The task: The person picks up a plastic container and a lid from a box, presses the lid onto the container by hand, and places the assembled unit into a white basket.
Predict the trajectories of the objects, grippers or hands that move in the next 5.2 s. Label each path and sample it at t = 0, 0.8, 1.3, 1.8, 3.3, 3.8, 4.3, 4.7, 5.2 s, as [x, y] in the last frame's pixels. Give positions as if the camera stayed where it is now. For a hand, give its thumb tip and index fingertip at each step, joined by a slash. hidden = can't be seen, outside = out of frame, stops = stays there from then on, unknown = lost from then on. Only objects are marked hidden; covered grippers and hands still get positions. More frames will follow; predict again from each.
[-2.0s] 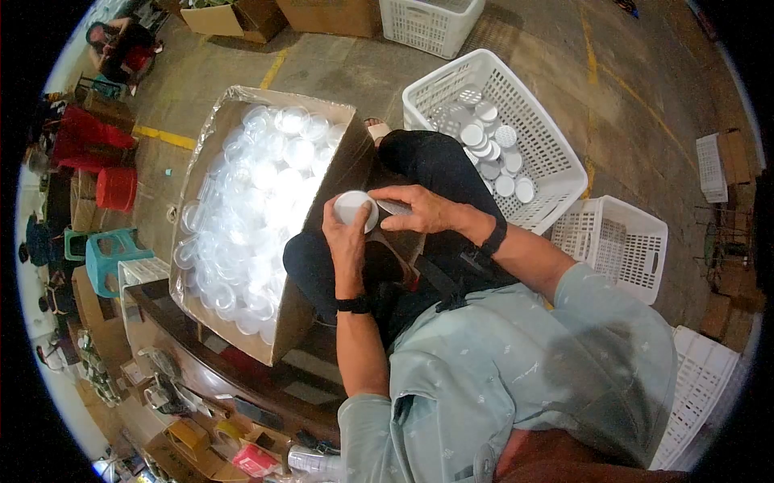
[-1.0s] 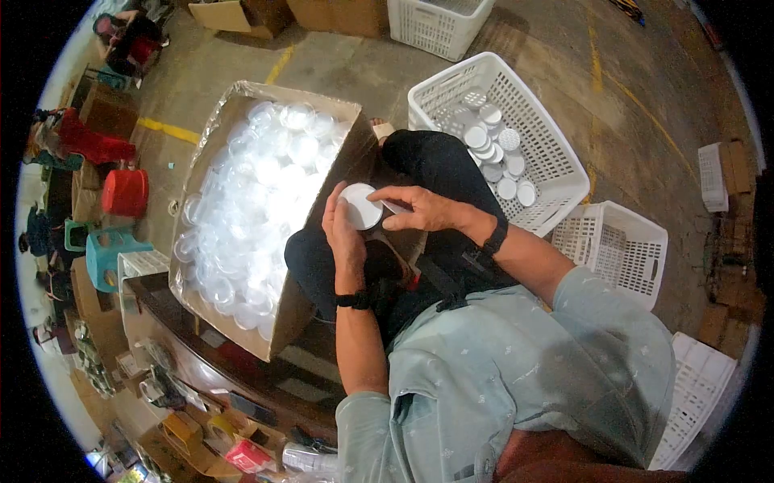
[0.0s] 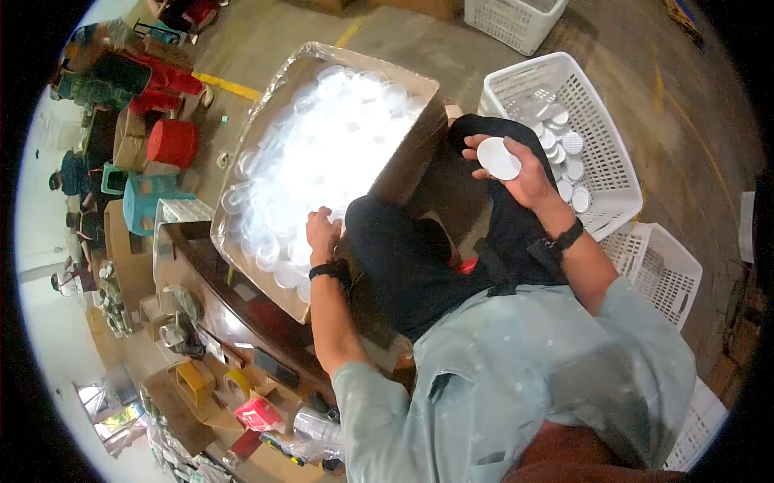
thin stack of white round liners: [498, 158] [492, 163] [482, 173] [471, 174] [455, 188] [452, 193] [447, 195] [456, 198] [459, 195]
clear plastic lid: hidden hidden [382, 180] [466, 187] [452, 185] [450, 192] [447, 195] [456, 199] [459, 195]
left hand: [336, 219]/[327, 210] [288, 198]/[272, 173] [365, 176]/[361, 156] [458, 183]/[452, 162] [447, 175]/[447, 171] [446, 171]/[447, 172] [456, 183]/[448, 173] [474, 211]/[454, 172] [468, 206]/[442, 161]
right hand: [507, 134]/[476, 135] [504, 136]/[471, 146] [488, 150]/[465, 152] [474, 160]/[463, 148] [464, 170]/[461, 165] [460, 177]/[458, 172] [465, 184]/[462, 176] [465, 181]/[465, 178] [462, 187]/[458, 176]

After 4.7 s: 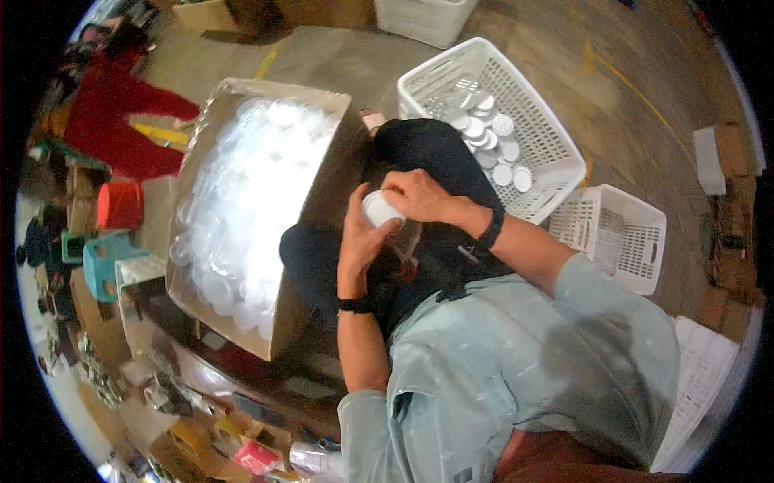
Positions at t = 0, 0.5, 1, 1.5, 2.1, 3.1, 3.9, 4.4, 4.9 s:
clear plastic bag of white liners: [317, 458] [317, 458] [317, 458] [317, 458] [329, 468] [331, 461] [321, 471] [322, 464] [325, 463]
left hand: [402, 218]/[375, 183] [395, 215]/[361, 175] [232, 296]/[213, 292] [283, 458]/[271, 465] outside [334, 472]/[335, 468] outside [323, 480]/[317, 472] [326, 465]/[308, 477]
right hand: [387, 190]/[388, 186] [385, 197]/[380, 186] [491, 101]/[478, 98] [374, 122]/[358, 120] [369, 145]/[355, 142] [363, 152]/[352, 150] unknown

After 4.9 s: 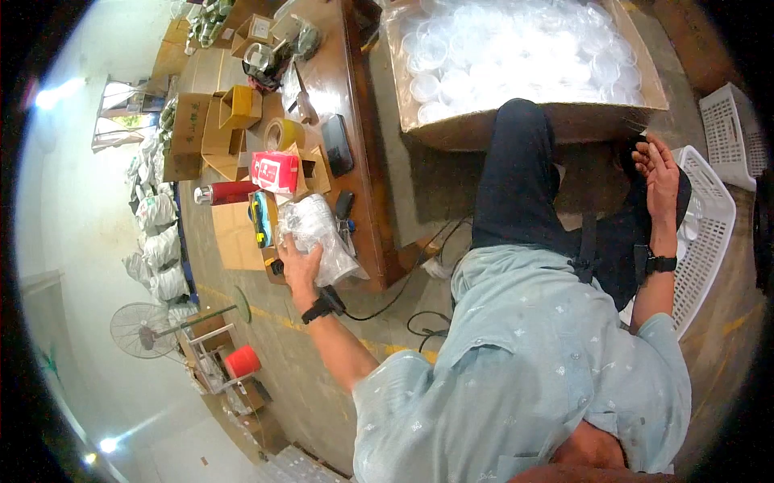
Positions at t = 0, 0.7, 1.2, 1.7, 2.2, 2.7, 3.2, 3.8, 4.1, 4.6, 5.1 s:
left hand: [317, 242]/[288, 231] [317, 247]/[306, 241] [318, 243]/[306, 239] [315, 241]/[309, 235] [303, 236]/[301, 238] [279, 257]/[280, 254] [301, 242]/[303, 237] [313, 247]/[303, 236] [321, 239]/[304, 242] [318, 237]/[302, 239] [308, 236]/[293, 234]

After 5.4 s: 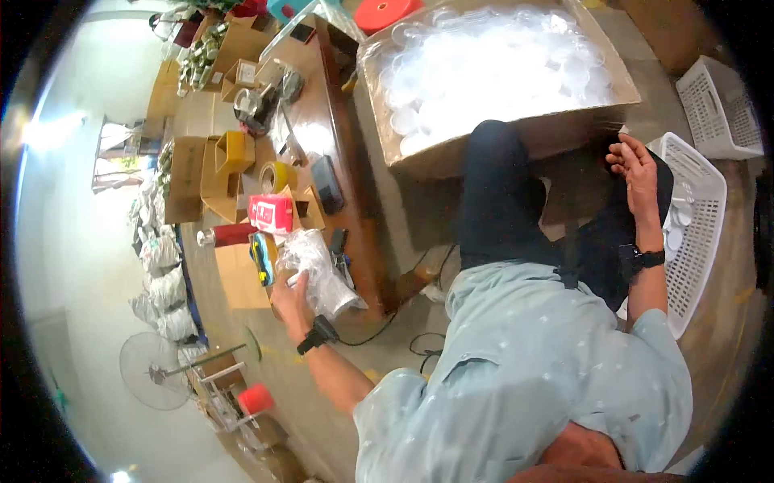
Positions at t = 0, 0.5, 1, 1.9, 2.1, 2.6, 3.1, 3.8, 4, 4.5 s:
clear plastic bag of white liners: [318, 273] [313, 274] [352, 269] stops
thick stack of white round liners: hidden [260, 285] [562, 121] [601, 164] [596, 168] [589, 174] [590, 188] [625, 160] stops
left hand: [304, 272]/[292, 270] [266, 275]/[262, 279] [559, 143]/[546, 101] [605, 193]/[608, 137] [601, 193]/[611, 137] [598, 198]/[605, 151] [598, 208]/[608, 162] [512, 96]/[505, 77] [512, 96]/[504, 72] [521, 97]/[515, 75]
right hand: [623, 143]/[617, 133] [623, 142]/[618, 131] [613, 121]/[569, 98] [612, 148]/[590, 130] [598, 153]/[588, 130] [613, 152]/[589, 138] [602, 167]/[582, 151] [635, 149]/[617, 130] stops

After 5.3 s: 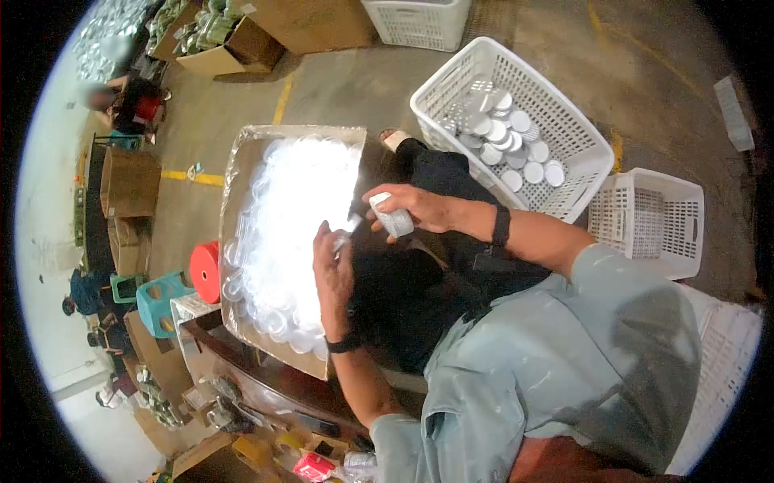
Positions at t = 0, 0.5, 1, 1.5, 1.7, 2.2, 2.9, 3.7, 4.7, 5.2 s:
thick stack of white round liners: [391, 214] [391, 217] [390, 219] [390, 224] [391, 221] [393, 222] [394, 235] [396, 246] [420, 178] [419, 185]
clear plastic lid: [343, 234] [369, 229] [358, 227] [356, 233] [352, 236] [363, 234] [358, 241] [353, 251] hidden hidden
white round liner: hidden hidden hidden hidden [373, 230] [364, 234] [358, 241] [353, 251] hidden hidden
left hand: [346, 240]/[341, 229] [370, 243]/[368, 228] [384, 235]/[361, 225] [379, 239]/[367, 226] [364, 241]/[355, 227] [355, 242]/[331, 226] [368, 241]/[339, 228] [346, 233]/[344, 230] [295, 241]/[273, 240] [302, 243]/[297, 231]
right hand: [379, 203]/[366, 200] [380, 217]/[365, 202] [375, 220]/[365, 203] [378, 225]/[365, 208] [378, 222]/[366, 206] [379, 221]/[367, 207] [388, 246]/[371, 219] [397, 259]/[365, 233] [424, 158]/[399, 149] [417, 166]/[395, 162]

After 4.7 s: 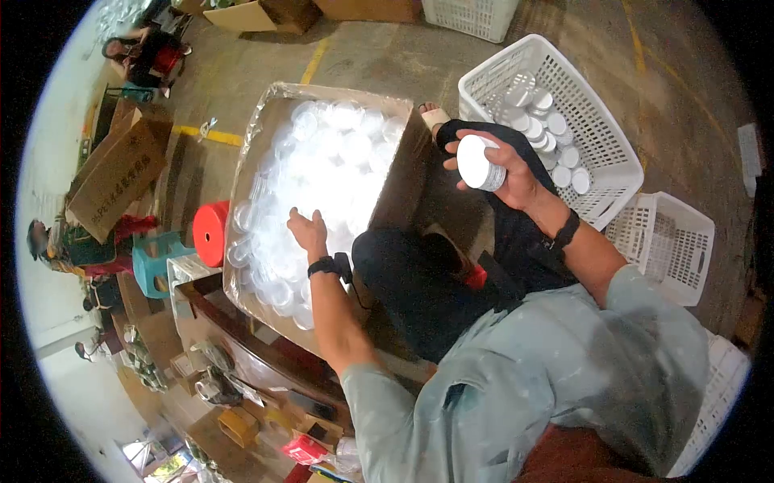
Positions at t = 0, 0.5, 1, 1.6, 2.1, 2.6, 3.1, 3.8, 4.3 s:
thick stack of white round liners: [480, 163] [476, 169] [472, 176] [460, 193] [461, 200] [466, 208] [461, 208] [451, 214] [452, 215]
clear plastic lid: hidden hidden [337, 221] [430, 188] [429, 193] [423, 205] [409, 211] stops
white round liner: hidden hidden hidden hidden hidden [449, 213] [416, 201] [412, 206] [412, 210]
left hand: [316, 211]/[291, 206] [323, 213]/[319, 200] [342, 210]/[336, 209] [454, 203]/[440, 176] [465, 217]/[441, 179] [441, 214]/[429, 196] [411, 209]/[402, 191] [410, 207]/[399, 188] [424, 212]/[401, 191]
right hand: [491, 143]/[459, 129] [481, 150]/[452, 142] [468, 165]/[444, 152] [451, 191]/[433, 183] [448, 191]/[437, 190] [451, 195]/[442, 205] [452, 210]/[430, 182] [448, 229]/[432, 184] [449, 230]/[431, 188]

